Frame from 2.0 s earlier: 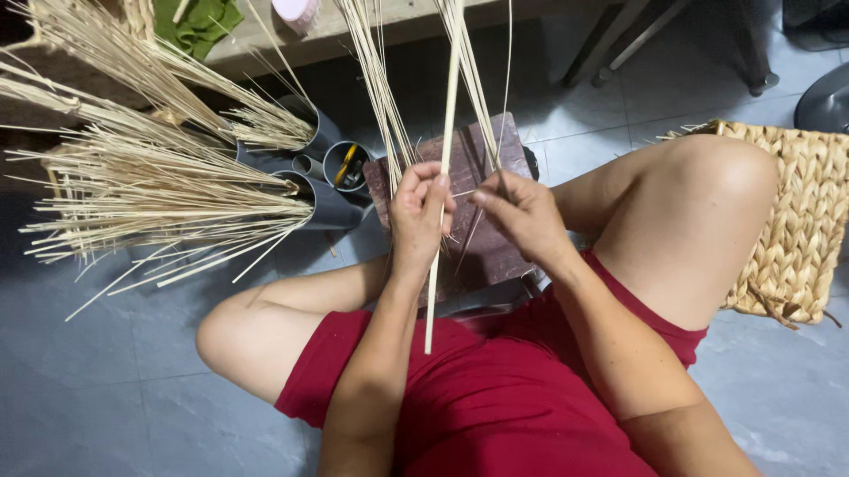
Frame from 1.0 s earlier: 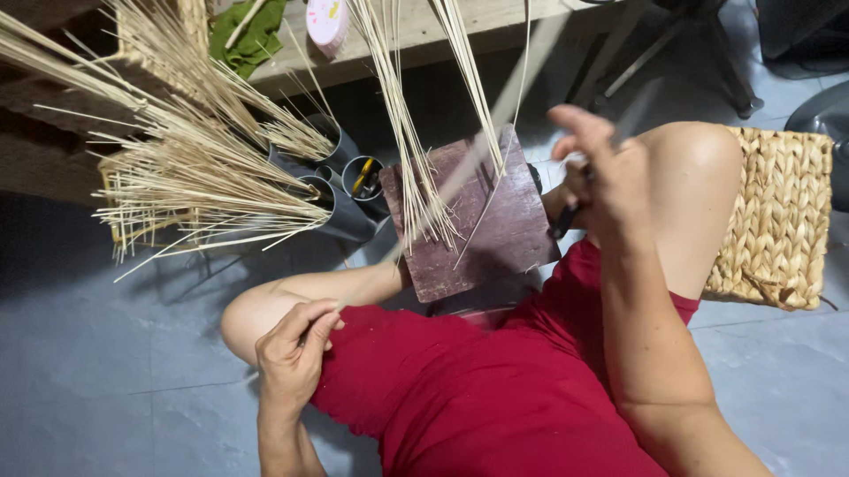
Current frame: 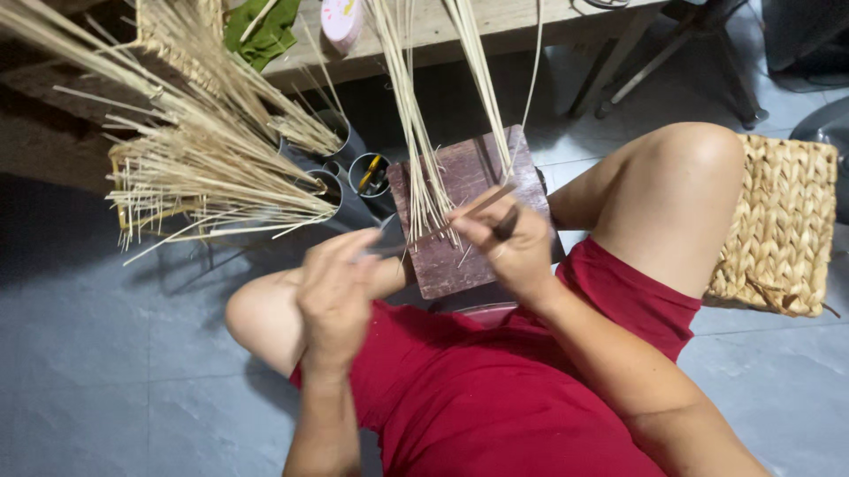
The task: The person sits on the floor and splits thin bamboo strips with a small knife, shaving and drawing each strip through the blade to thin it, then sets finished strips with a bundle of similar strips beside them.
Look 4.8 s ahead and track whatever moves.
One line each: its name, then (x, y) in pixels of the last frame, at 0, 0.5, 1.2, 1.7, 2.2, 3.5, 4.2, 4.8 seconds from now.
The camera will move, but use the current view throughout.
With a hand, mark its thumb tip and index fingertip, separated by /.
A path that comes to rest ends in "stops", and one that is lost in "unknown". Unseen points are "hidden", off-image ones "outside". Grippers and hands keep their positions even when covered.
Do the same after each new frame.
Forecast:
small dark-handled knife: (505, 228) (499, 252) (524, 306) (524, 306) (525, 316) (517, 320) (515, 318) (513, 312)
long pale bamboo strip: (444, 229) (444, 239) (470, 260) (470, 261) (472, 273) (468, 266) stops
thin curled bamboo shaving: hidden hidden (559, 392) (569, 391) (570, 399) (544, 367) (543, 368) (539, 362)
left hand: (367, 260)/(369, 238) (447, 243)/(450, 229) (473, 267)/(472, 255) (471, 266)/(465, 254) (476, 276)/(472, 263) (477, 270)/(466, 260) (473, 265)/(466, 257) (468, 263)/(465, 254)
right hand: (465, 221)/(460, 214) (479, 246)/(458, 236) (537, 302)/(493, 252) (537, 297)/(493, 255) (538, 302)/(492, 264) (522, 306)/(487, 258) (519, 301)/(486, 256) (510, 294)/(481, 256)

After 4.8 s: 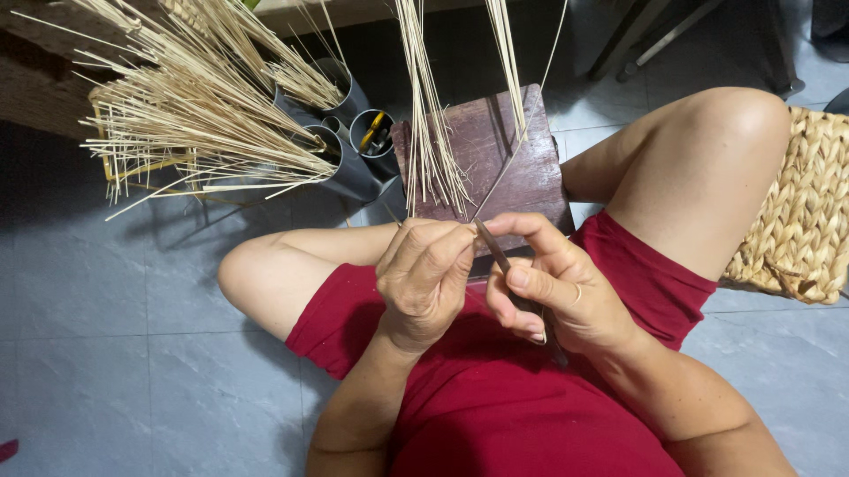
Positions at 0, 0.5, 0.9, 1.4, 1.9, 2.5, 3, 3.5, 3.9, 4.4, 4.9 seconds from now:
small dark-handled knife: (519, 289) (516, 289) (517, 279) (517, 285) (522, 270) (502, 260) (473, 283) (506, 243) (470, 265) (487, 255) (482, 280)
long pale bamboo strip: (471, 233) (473, 232) (483, 231) (476, 229) (483, 221) (457, 216) (457, 174) (509, 145) (446, 73) (461, 142) (354, 84)
thin curled bamboo shaving: (543, 341) (532, 345) (536, 337) (534, 335) (540, 324) (520, 297) (515, 279) (512, 263) (479, 280) (496, 268) (490, 292)
left hand: (475, 235)/(472, 226) (481, 237)/(477, 228) (490, 239)/(484, 233) (474, 227)/(473, 218) (461, 227)/(472, 219) (459, 220)/(447, 173) (488, 147)/(477, 138) (481, 174)/(484, 160) (457, 84)/(466, 69) (464, 152)/(473, 146) (360, 64)/(381, 53)
right hand: (517, 270)/(488, 228) (511, 276)/(490, 226) (515, 262)/(499, 228) (511, 252)/(491, 219) (520, 246)/(504, 213) (490, 224)/(475, 203) (422, 240)/(427, 245) (479, 194)/(465, 176) (433, 231)/(432, 229) (451, 216)/(443, 208) (435, 241)/(438, 246)

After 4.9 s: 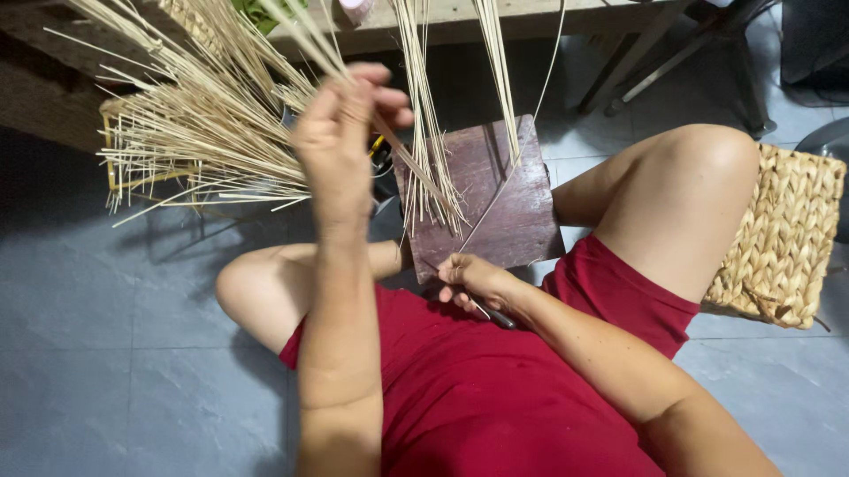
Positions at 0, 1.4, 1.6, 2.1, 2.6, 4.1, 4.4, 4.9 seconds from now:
small dark-handled knife: (475, 299) (510, 229) (520, 201) hidden hidden (529, 267) (527, 291) (519, 296)
long pale bamboo strip: (361, 106) (448, 143) (436, 148) (438, 162) (344, 209) (418, 263) (421, 267) (421, 270)
thin pale bamboo strip: hidden (497, 116) (523, 96) (519, 110) stops
thin curled bamboo shaving: (483, 311) hidden hidden hidden hidden (508, 316) (548, 351) (538, 354)
left hand: (367, 88)/(387, 79) (460, 161)/(462, 142) (450, 169)/(450, 146) (448, 182)/(448, 161) (374, 208)/(370, 197) (475, 251)/(477, 215) (483, 264)/(480, 221) (486, 269)/(480, 229)
right hand: (430, 260)/(432, 265) (485, 161)/(484, 163) (505, 126)/(505, 127) (466, 190)/(459, 189) (485, 221)/(481, 223) (526, 252)/(499, 219) (540, 272)/(504, 218) (528, 276)/(502, 227)

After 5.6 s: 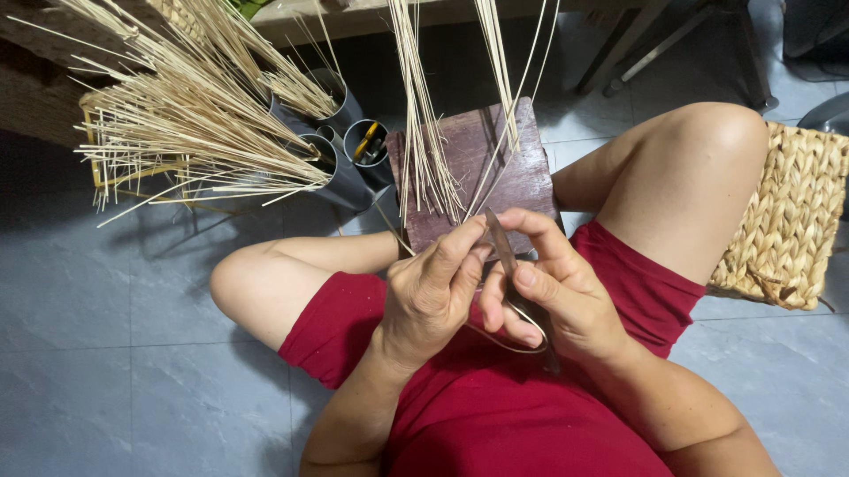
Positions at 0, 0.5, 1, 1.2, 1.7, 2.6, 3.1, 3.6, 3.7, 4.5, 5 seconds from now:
small dark-handled knife: (520, 288) (514, 296) (514, 297) (510, 296) (513, 302) (511, 301) (514, 302) (508, 293) (507, 293) (510, 295) (503, 289)
thin curled bamboo shaving: (537, 350) (530, 358) (530, 359) (526, 360) (529, 369) (529, 369) (531, 364) (529, 355) (529, 353) (532, 352) (523, 346)
left hand: (481, 247)/(479, 219) (477, 242)/(476, 225) (476, 243)/(475, 225) (475, 242)/(474, 221) (479, 245)/(473, 230) (475, 245)/(478, 229) (471, 245)/(475, 231) (471, 244)/(467, 234) (470, 244)/(465, 237) (463, 248)/(465, 232) (462, 248)/(464, 236)
right hand: (527, 268)/(499, 218) (523, 277)/(494, 225) (521, 278)/(493, 225) (518, 278)/(491, 225) (525, 284)/(493, 230) (521, 282)/(495, 230) (518, 278)/(492, 230) (512, 274)/(484, 226) (511, 273)/(482, 225) (513, 278)/(484, 234) (502, 269)/(479, 234)

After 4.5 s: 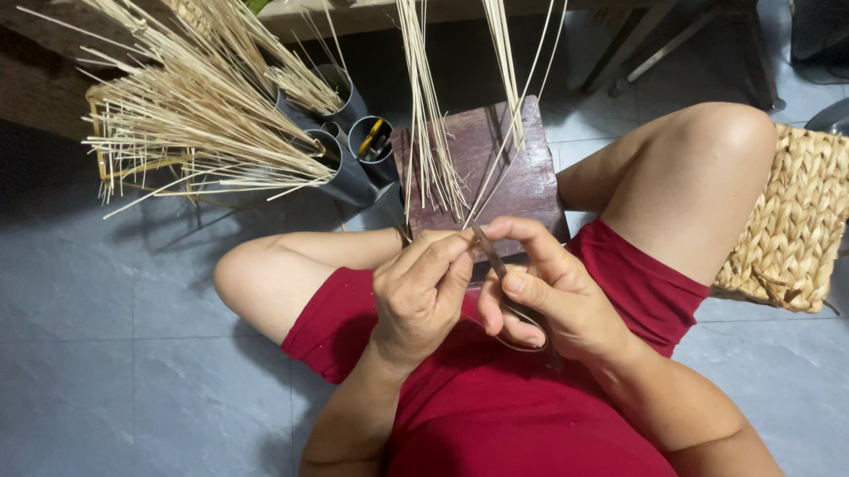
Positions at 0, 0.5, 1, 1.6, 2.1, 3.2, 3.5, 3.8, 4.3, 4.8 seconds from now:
small dark-handled knife: (513, 293) (506, 287) (501, 284) (490, 291) hidden (547, 196) (541, 197) (535, 198) (555, 181) (569, 162)
long pale bamboo strip: (417, 252) (415, 255) (415, 251) (408, 238) (438, 248) (525, 207) (491, 206) (500, 221) (500, 227) (484, 239)
thin curled bamboo shaving: (535, 350) (526, 344) (520, 340) hidden hidden hidden hidden hidden hidden hidden
left hand: (468, 245)/(470, 229) (466, 245)/(469, 233) (467, 244)/(463, 234) (453, 247)/(445, 242) (439, 337)/(424, 314) (432, 362)/(434, 385) (452, 279)/(479, 284) (455, 279)/(466, 301) (428, 312)/(445, 323) (437, 300)/(448, 317)
right hand: (517, 276)/(489, 232) (506, 267)/(483, 232) (498, 265)/(476, 230) (480, 271)/(458, 242) (465, 272)/(445, 248) (540, 193)/(536, 161) (494, 227)/(490, 192) (527, 193)/(520, 164) (545, 165)/(541, 137) (559, 151)/(556, 125)

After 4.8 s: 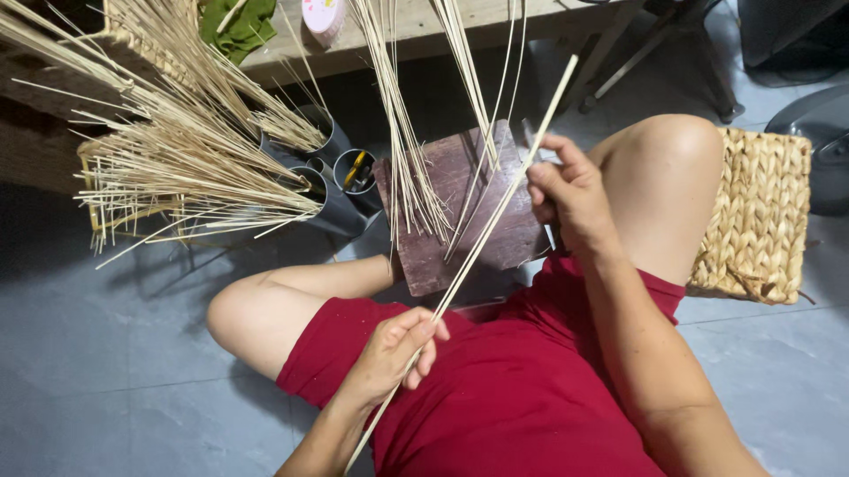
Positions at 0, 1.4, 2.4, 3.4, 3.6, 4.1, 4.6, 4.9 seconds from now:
small dark-handled knife: (544, 179) (580, 172) (587, 177) (561, 188) (558, 189) (583, 170) (556, 186) (480, 253)
long pale bamboo strip: (471, 258) (389, 102) hidden hidden hidden hidden hidden hidden
thin pale bamboo strip: (495, 115) (495, 115) (495, 115) (494, 99) (492, 114) (554, 177) (455, 239) (427, 284)
left hand: (431, 322)/(443, 338) (392, 44)/(377, 39) (458, 201)/(477, 199) (496, 110)/(485, 116) (496, 114)/(489, 122) (483, 255)/(485, 254) (338, 338)/(336, 322) (401, 294)/(400, 260)
right hand: (533, 169)/(528, 146) (573, 139)/(561, 131) (597, 155)/(586, 154) (571, 164)/(557, 162) (565, 162)/(550, 163) (564, 156)/(559, 153) (535, 172)/(529, 171) (450, 258)/(441, 254)

